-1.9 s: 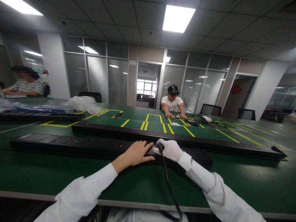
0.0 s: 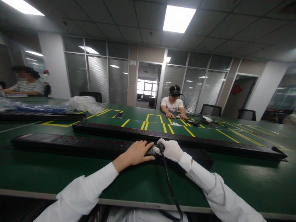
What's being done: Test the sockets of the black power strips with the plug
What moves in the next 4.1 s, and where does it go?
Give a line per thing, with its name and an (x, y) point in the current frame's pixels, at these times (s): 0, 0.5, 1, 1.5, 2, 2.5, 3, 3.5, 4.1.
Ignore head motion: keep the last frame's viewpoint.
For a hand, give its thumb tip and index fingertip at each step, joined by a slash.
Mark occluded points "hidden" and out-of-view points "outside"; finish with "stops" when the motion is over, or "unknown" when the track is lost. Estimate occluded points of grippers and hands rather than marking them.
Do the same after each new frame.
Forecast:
black plug with cable: (160, 147) (160, 147) (161, 146) (161, 146) (161, 146) (161, 147) (166, 141) (173, 140) (173, 143)
right hand: (156, 148)/(159, 143) (156, 148)/(159, 143) (155, 148)/(158, 143) (156, 148)/(158, 143) (156, 146)/(159, 143) (156, 147)/(159, 143) (160, 139)/(160, 141) (168, 137)/(170, 143) (167, 142)/(170, 146)

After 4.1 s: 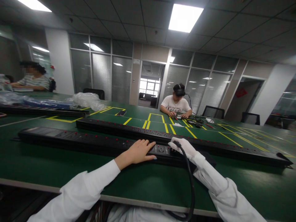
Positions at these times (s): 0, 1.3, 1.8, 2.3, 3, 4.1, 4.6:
black plug with cable: (176, 144) (173, 149) (168, 148) (164, 148) stops
long black power strip: (117, 146) (116, 146) (112, 146) stops
right hand: (171, 143)/(173, 147) (168, 146)/(171, 147) (162, 146)/(167, 145) (159, 145)/(162, 144) stops

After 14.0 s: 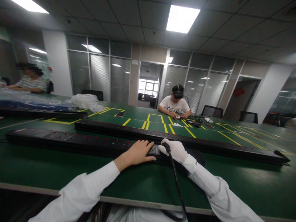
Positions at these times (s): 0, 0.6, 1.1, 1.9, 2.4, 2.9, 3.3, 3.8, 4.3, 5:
black plug with cable: (166, 147) (167, 146) (167, 146) (179, 140) (171, 145) (167, 145) (165, 148) stops
long black power strip: (109, 146) (109, 147) (108, 147) (108, 146) (103, 146) stops
left hand: (155, 158)/(155, 142) (161, 158)/(158, 148) (161, 158)/(159, 147) (160, 158)/(161, 145) (153, 155)/(155, 143) (158, 159)/(159, 143) stops
right hand: (161, 147)/(163, 145) (161, 145)/(163, 145) (161, 146)/(163, 144) (173, 138)/(175, 143) (166, 143)/(167, 147) (162, 144)/(164, 143) (162, 146)/(162, 141) (162, 147)/(165, 146) stops

